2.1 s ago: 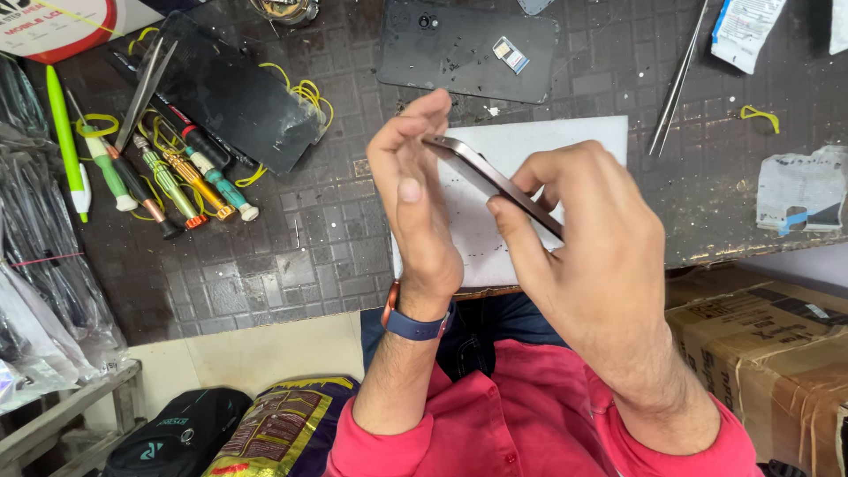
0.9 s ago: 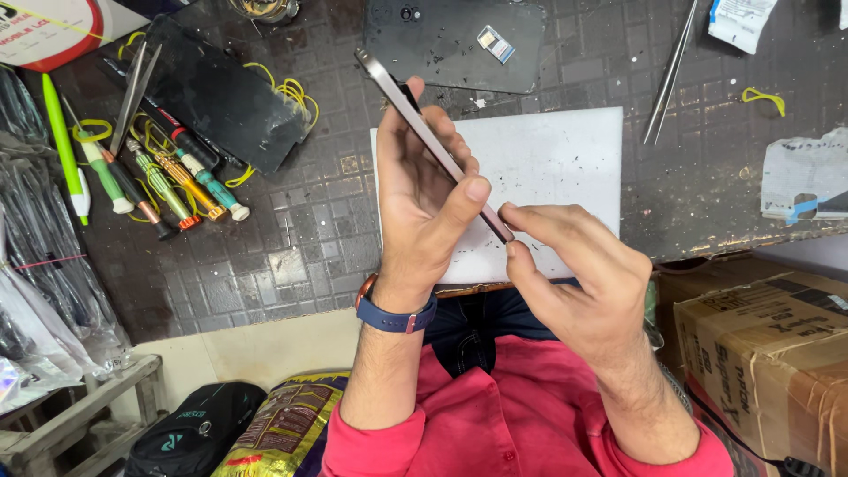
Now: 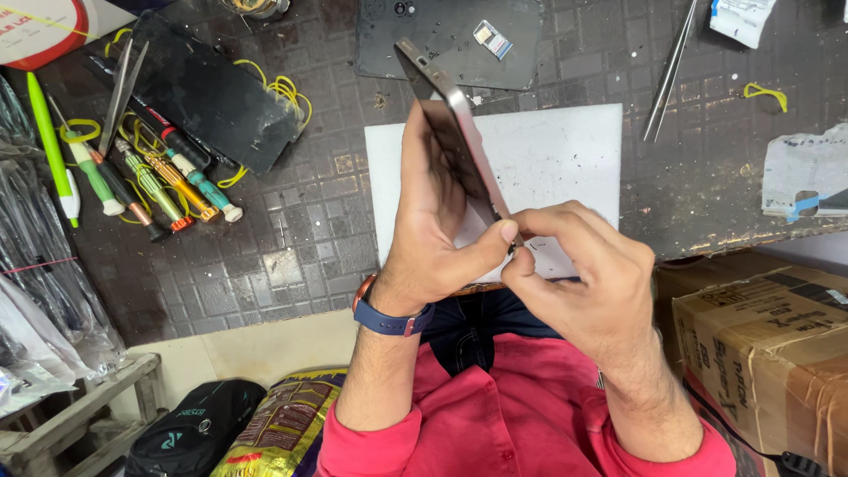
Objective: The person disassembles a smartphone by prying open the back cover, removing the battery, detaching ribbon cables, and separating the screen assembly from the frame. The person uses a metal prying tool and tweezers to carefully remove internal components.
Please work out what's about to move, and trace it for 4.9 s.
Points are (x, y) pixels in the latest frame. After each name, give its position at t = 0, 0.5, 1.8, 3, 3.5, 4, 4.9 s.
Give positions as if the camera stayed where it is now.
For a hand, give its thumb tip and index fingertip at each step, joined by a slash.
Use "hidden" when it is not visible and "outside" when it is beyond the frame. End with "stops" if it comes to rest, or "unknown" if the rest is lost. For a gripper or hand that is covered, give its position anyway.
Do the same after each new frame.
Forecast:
opened smartphone body: (454, 146) (507, 175) (519, 210) (568, 260) (556, 233) (523, 199) (494, 220)
silver phone mid-frame: (470, 143) (522, 151) (545, 197) (572, 253) (559, 226) (532, 191) (497, 219)
left hand: (514, 230)/(428, 102) (527, 249)/(454, 122) (527, 259)/(484, 148) (519, 242)/(558, 215) (526, 210)/(596, 210) (457, 246)/(472, 186) (438, 138)/(443, 136)
right hand: (523, 244)/(526, 220) (556, 239)/(578, 189) (569, 231)/(597, 234) (550, 291)/(586, 238) (573, 241)/(599, 225) (551, 231)/(581, 240) (509, 261)/(541, 250)

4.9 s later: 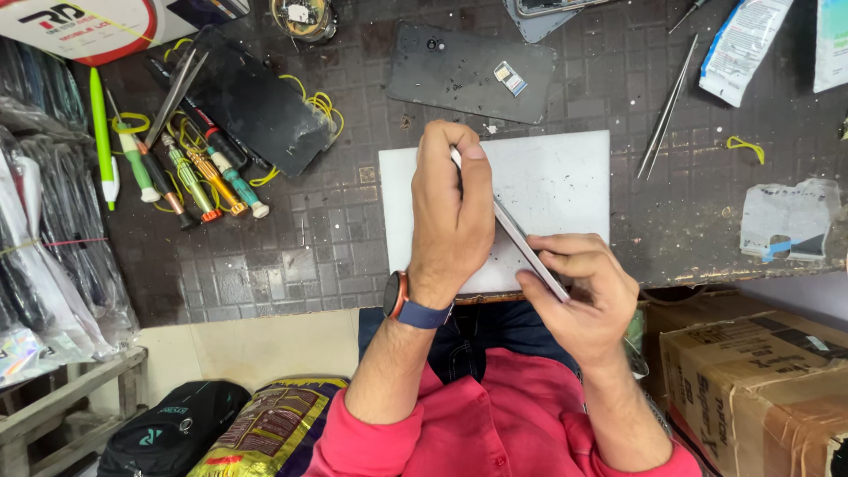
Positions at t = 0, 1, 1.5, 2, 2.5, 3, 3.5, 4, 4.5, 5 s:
opened smartphone body: (510, 228) (512, 215) (518, 218) (511, 214) (506, 208) (504, 209) (500, 203) (489, 191) (464, 168) (457, 158)
silver phone mid-frame: (513, 228) (514, 212) (520, 214) (515, 208) (511, 203) (509, 203) (503, 199) (492, 187) (454, 154) (448, 147)
left hand: (469, 148)/(473, 147) (483, 140)/(478, 138) (490, 140)/(480, 139) (491, 143)/(478, 146) (472, 141)/(480, 148) (470, 138)/(478, 150) (467, 139)/(473, 152) (459, 139)/(470, 144) (395, 163)/(465, 152) (395, 150)/(448, 121)
right hand: (519, 269)/(550, 261) (558, 292)/(574, 275) (577, 287)/(576, 263) (577, 270)/(562, 234) (553, 252)/(560, 243) (543, 234)/(557, 247) (517, 222)/(518, 197) (486, 193)/(486, 167) (467, 165)/(479, 158) (454, 153)/(471, 157)

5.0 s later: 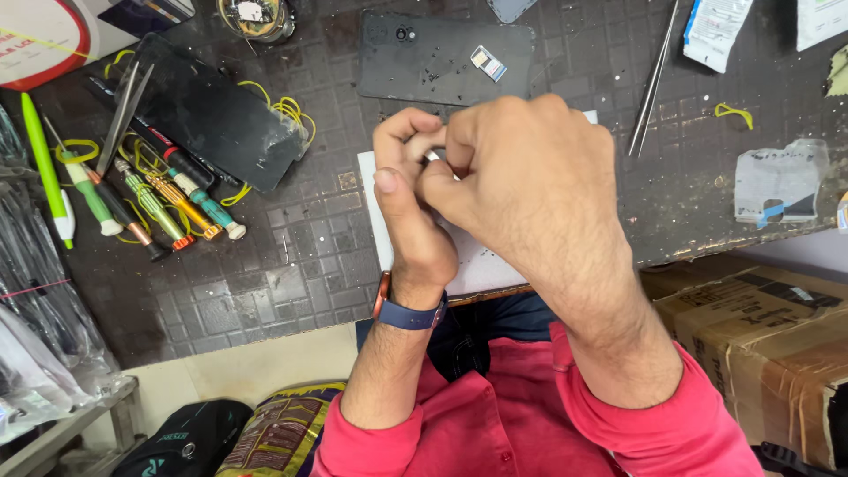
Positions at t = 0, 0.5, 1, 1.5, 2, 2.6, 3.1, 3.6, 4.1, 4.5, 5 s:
opened smartphone body: (448, 168) (467, 164) (486, 205) (487, 185) (463, 215) (494, 225) (496, 226) (499, 237) (418, 184) (401, 185) (401, 191)
silver phone mid-frame: (437, 158) (468, 163) (490, 201) (493, 183) (463, 221) (499, 230) (499, 230) (503, 236) (419, 191) (402, 186) (401, 192)
left hand: (383, 169)/(434, 128) (410, 156)/(436, 126) (433, 150)/(423, 127) (508, 218)/(425, 97) (528, 248)/(440, 131) (548, 257)/(480, 136) (551, 260)/(480, 148) (554, 263)/(486, 154) (453, 235)/(358, 120) (332, 199)/(379, 97) (292, 172)/(392, 111)
right hand: (444, 163)/(463, 165) (448, 144)/(480, 163) (484, 229)/(524, 195) (499, 207)/(532, 202) (532, 268)/(544, 218) (542, 259)/(565, 232) (535, 259)/(560, 234) (551, 280)/(559, 245) (496, 262)/(509, 188) (438, 297)/(475, 180) (432, 276)/(475, 166)

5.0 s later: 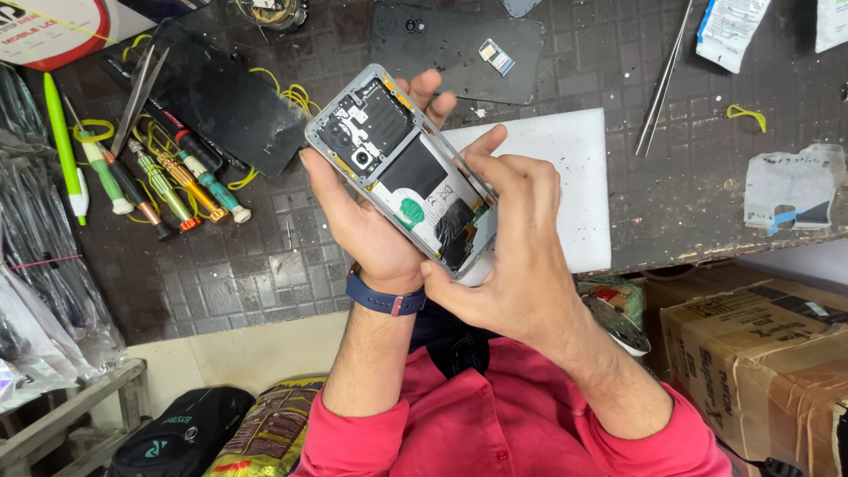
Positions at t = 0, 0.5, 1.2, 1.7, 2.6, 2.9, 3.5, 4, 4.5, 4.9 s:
opened smartphone body: (404, 178) (406, 176) (400, 168) (409, 175) (411, 176) (430, 181) (521, 185) (512, 205) (513, 209) (524, 203)
silver phone mid-frame: (404, 178) (405, 177) (399, 169) (409, 162) (439, 58) stops
left hand: (298, 155)/(398, 98) (301, 150)/(396, 98) (306, 144)/(401, 87) (296, 143)/(397, 96) (299, 153)/(397, 94) (324, 152)/(434, 113) (306, 207)/(346, 134) (363, 211)/(379, 162) (377, 181)/(400, 172) (492, 231)/(473, 172)
right hand: (432, 264)/(478, 155) (416, 265)/(484, 157) (413, 260)/(480, 152) (428, 262)/(490, 149) (514, 95)/(525, 3) (526, 203)/(512, 171) (591, 153)/(564, 141) (562, 172)/(535, 159) (561, 171)/(532, 161) (572, 155)/(549, 150)

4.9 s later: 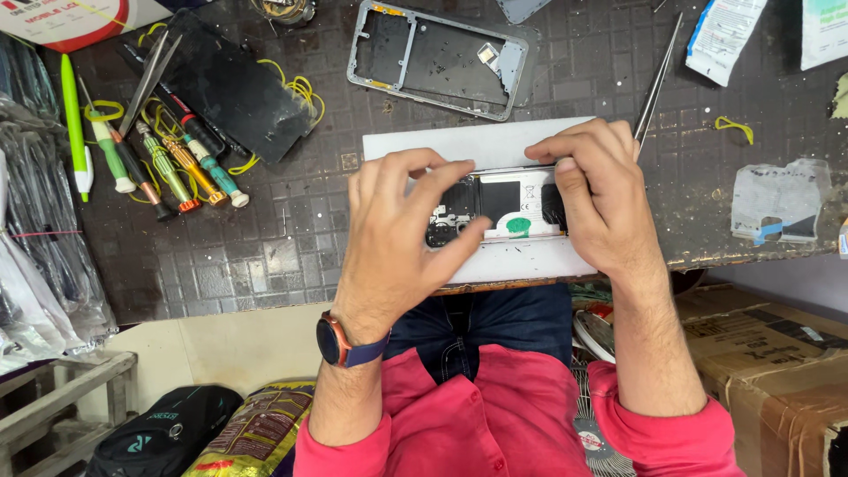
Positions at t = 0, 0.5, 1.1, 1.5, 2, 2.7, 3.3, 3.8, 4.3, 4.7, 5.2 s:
left hand: (481, 226)/(464, 168) (499, 219)/(499, 189) (495, 203)/(495, 186) (513, 224)/(507, 176) (494, 212)/(476, 181) (459, 192)/(451, 190) (461, 197)/(456, 192) (448, 194)/(475, 184) (335, 193)/(425, 187) (324, 203)/(414, 191) (339, 203)/(423, 185)
right hand: (560, 158)/(539, 153) (590, 152)/(551, 144) (672, 148)/(595, 141) (671, 141)/(587, 140) (679, 148)/(596, 144) (727, 164)/(637, 167) (716, 162)/(630, 167) (670, 180)/(609, 158) (662, 171)/(604, 158) (620, 174)/(603, 160) (510, 257)/(537, 158)

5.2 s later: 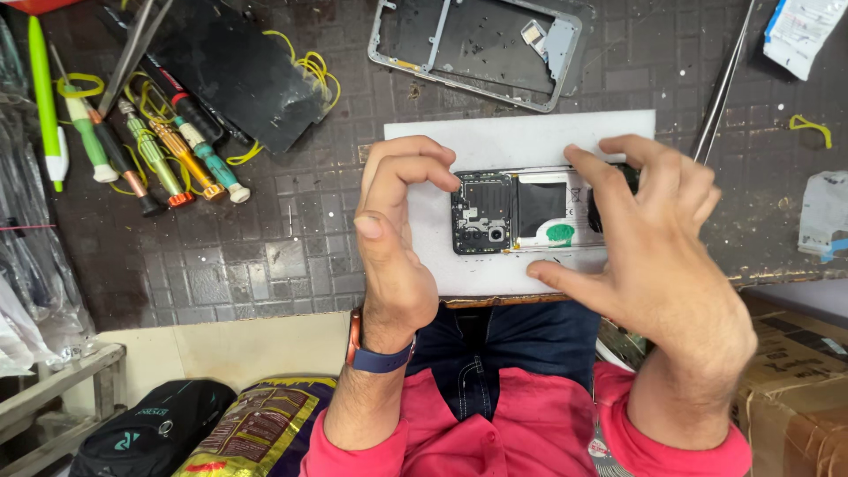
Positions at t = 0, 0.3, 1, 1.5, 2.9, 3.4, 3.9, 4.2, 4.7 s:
opened smartphone body: (546, 209) (543, 219) (597, 227) (588, 255) (548, 259) (551, 255) (553, 254) (551, 256) (557, 261)
left hand: (359, 220)/(448, 193) (372, 222)/(448, 191) (425, 229)/(464, 206) (489, 228)/(483, 204) (471, 187)/(607, 204) (492, 182)/(581, 179) (515, 195)/(599, 200) (560, 209)/(608, 209) (533, 202)/(615, 220)
right hand: (538, 272)/(577, 165) (536, 269)/(565, 176) (565, 268)/(639, 186) (549, 296)/(607, 229) (568, 294)/(650, 229) (579, 232)/(607, 200) (600, 227)/(584, 208) (602, 232)/(611, 193) (596, 243)/(612, 184)

